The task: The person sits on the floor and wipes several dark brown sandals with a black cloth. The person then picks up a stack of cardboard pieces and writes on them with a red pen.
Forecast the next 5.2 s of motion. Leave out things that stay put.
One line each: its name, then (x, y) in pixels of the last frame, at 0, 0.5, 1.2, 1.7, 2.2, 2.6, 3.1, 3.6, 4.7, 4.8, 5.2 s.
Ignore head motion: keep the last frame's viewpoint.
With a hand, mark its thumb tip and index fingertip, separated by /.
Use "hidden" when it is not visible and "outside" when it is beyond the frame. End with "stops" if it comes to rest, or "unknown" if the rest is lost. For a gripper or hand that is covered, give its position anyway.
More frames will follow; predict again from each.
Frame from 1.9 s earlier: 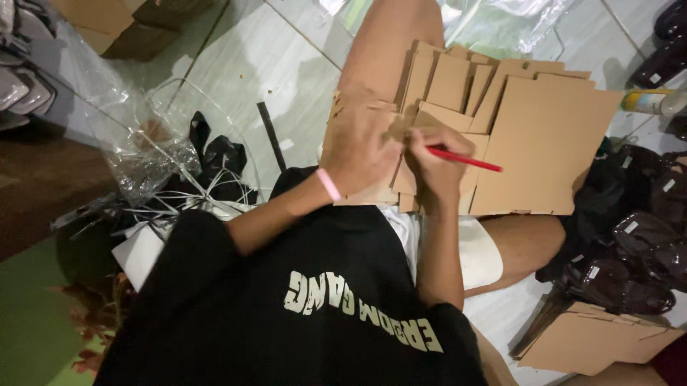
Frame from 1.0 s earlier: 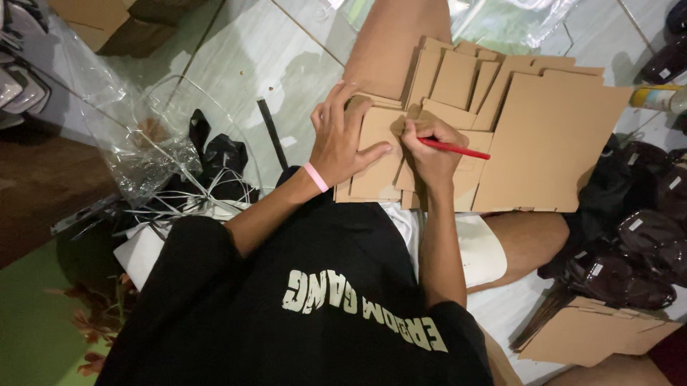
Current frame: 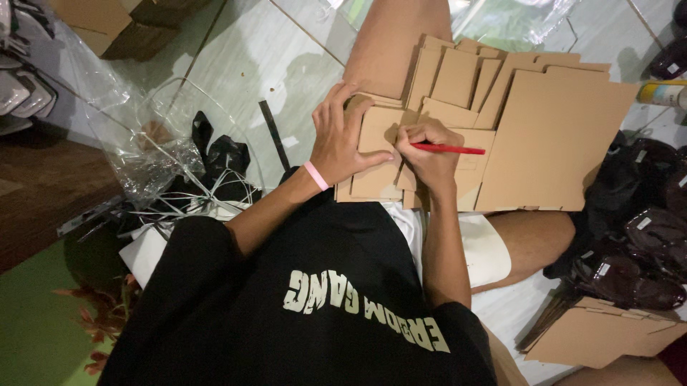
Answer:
red pen: (447, 148) (452, 148) (454, 148) (468, 146) (429, 141) (438, 137) (437, 133) (438, 138) (446, 130) (438, 131) (436, 133)
stack of flat cardboard pieces: (487, 130) (490, 130) (493, 128) (492, 116) (494, 116) (495, 112) (497, 111) (497, 113) (496, 110) stops
left hand: (392, 158)/(369, 100) (391, 156)/(369, 100) (356, 163)/(371, 99) (386, 153)/(399, 93) (357, 133)/(349, 99) (355, 131)/(349, 98) (336, 124)/(352, 98) (339, 120)/(355, 98) (347, 111)/(350, 94) (347, 111)/(349, 94) (339, 109)/(345, 93)
right hand: (402, 130)/(411, 144) (403, 130)/(410, 142) (410, 128)/(418, 142) (417, 123)/(424, 138) (382, 116)/(388, 129) (387, 114)/(396, 128) (389, 114)/(397, 128) stops

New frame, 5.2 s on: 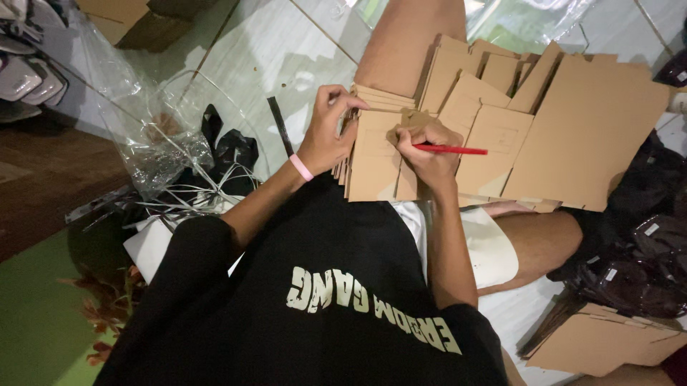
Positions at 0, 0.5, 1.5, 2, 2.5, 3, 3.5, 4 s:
red pen: (449, 149) (483, 162) (454, 150) (465, 149) (451, 151) (452, 148) (461, 146) (461, 145)
left hand: (356, 121)/(364, 106) (409, 142)/(419, 109) (376, 121)/(374, 96) (374, 116)/(367, 94) (374, 111)/(367, 96) (372, 110)/(367, 96) (373, 110)/(368, 95) (373, 123)/(369, 101)
right hand: (403, 131)/(414, 145) (438, 131)/(442, 147) (415, 121)/(420, 135) (415, 124)/(421, 138) (406, 127)/(414, 141) (407, 127)/(415, 141) (409, 126)/(418, 140) (417, 124)/(425, 140)

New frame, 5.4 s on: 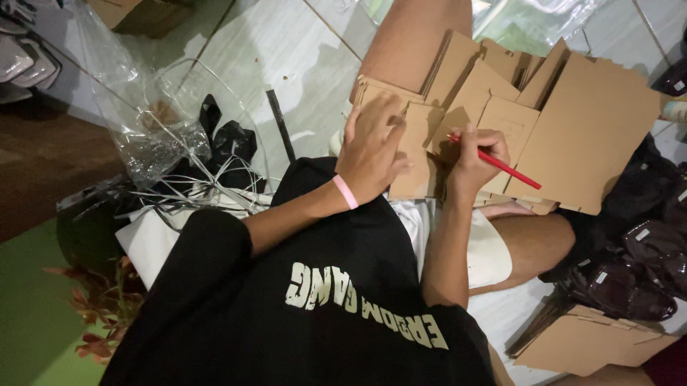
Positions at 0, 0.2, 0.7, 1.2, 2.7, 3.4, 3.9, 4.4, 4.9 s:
red pen: (497, 163) (493, 166) (523, 194) (475, 223) (480, 224) (436, 212) (500, 166) (471, 174) (462, 172)
stack of flat cardboard pieces: (502, 127) (500, 129) (501, 119) (502, 122) (483, 128) (503, 137) (501, 138) (503, 140) (506, 141)
left hand: (407, 162)/(404, 125) (425, 158)/(417, 127) (448, 172)/(449, 158) (441, 190)/(445, 179) (417, 202)/(429, 190) (383, 183)/(403, 177) (382, 191)/(401, 133) (405, 156)/(381, 104) (411, 158)/(389, 108)
right hand: (470, 126)/(471, 146) (467, 131)/(468, 150) (514, 161)/(512, 178) (477, 179)/(480, 168) (508, 221)/(515, 205) (445, 205)/(458, 192) (497, 152)/(472, 148) (435, 148)/(442, 146) (427, 135)/(431, 146)

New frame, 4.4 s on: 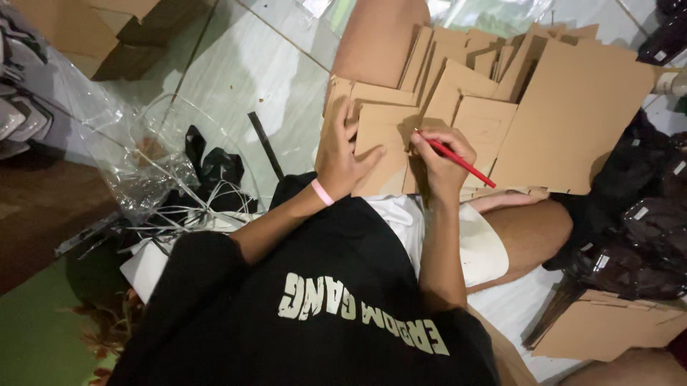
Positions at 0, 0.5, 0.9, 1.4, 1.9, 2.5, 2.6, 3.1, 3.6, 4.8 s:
red pen: (458, 160) (447, 159) (442, 155) (448, 152) (452, 149) (448, 151) (454, 150) (451, 150) (453, 145) (437, 113)
right hand: (417, 137)/(424, 135) (406, 125)/(412, 136) (401, 125)/(404, 132) (406, 122)/(409, 132) (409, 121)/(413, 132) (402, 128)/(407, 137) (402, 128)/(407, 137) (404, 127)/(411, 138) (406, 124)/(412, 136) (394, 91)/(401, 107)

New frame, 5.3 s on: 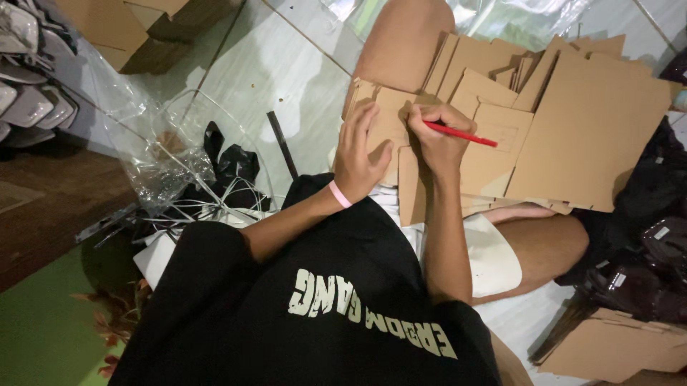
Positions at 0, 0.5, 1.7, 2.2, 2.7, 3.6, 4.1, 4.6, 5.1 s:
red pen: (457, 133) (455, 133) (453, 134) (451, 134) (452, 131) (445, 129) stops
left hand: (390, 143)/(373, 106) (393, 143)/(380, 110) (395, 143)/(383, 112) (395, 141)/(384, 112) (395, 142)/(382, 111) (372, 126)/(359, 92) (366, 129)/(359, 96) (367, 126)/(355, 95) (363, 121)/(353, 99)
right hand: (414, 108)/(418, 118) (414, 106)/(419, 118) (409, 114)/(415, 123) (411, 114)/(415, 119) (410, 111)/(415, 120) (402, 98)/(408, 111) (401, 99)/(404, 109) (404, 99)/(408, 111) (403, 101)/(409, 113)

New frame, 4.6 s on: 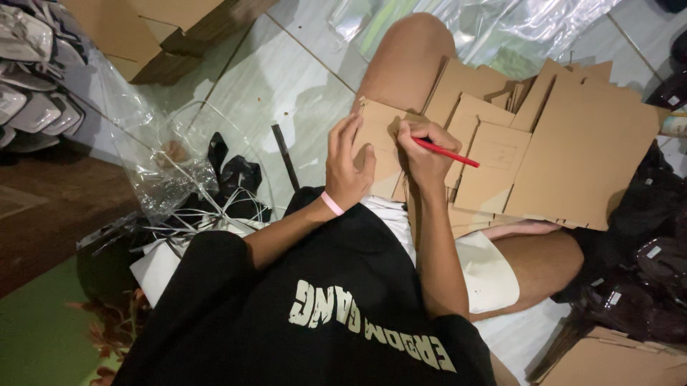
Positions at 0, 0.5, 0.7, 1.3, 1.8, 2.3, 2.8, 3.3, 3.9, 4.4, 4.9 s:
red pen: (443, 152) (440, 150) (438, 150) (438, 151) (436, 153) (438, 149) (452, 147) (444, 135) (436, 147) (436, 143) (440, 142)
stack of flat cardboard pieces: (502, 149) (501, 146) (498, 143) (497, 145) (495, 143) (496, 139) (494, 136) (492, 137) (488, 141) (495, 140) (497, 138)
left hand: (368, 146)/(358, 116) (364, 140)/(355, 119) (364, 139)/(353, 117) (366, 140)/(353, 116) (367, 140)/(353, 115) (364, 139)/(352, 117) (369, 143)/(355, 117) (384, 223)/(362, 192) (361, 143)/(353, 112) (369, 144)/(352, 112) (368, 143)/(351, 114)

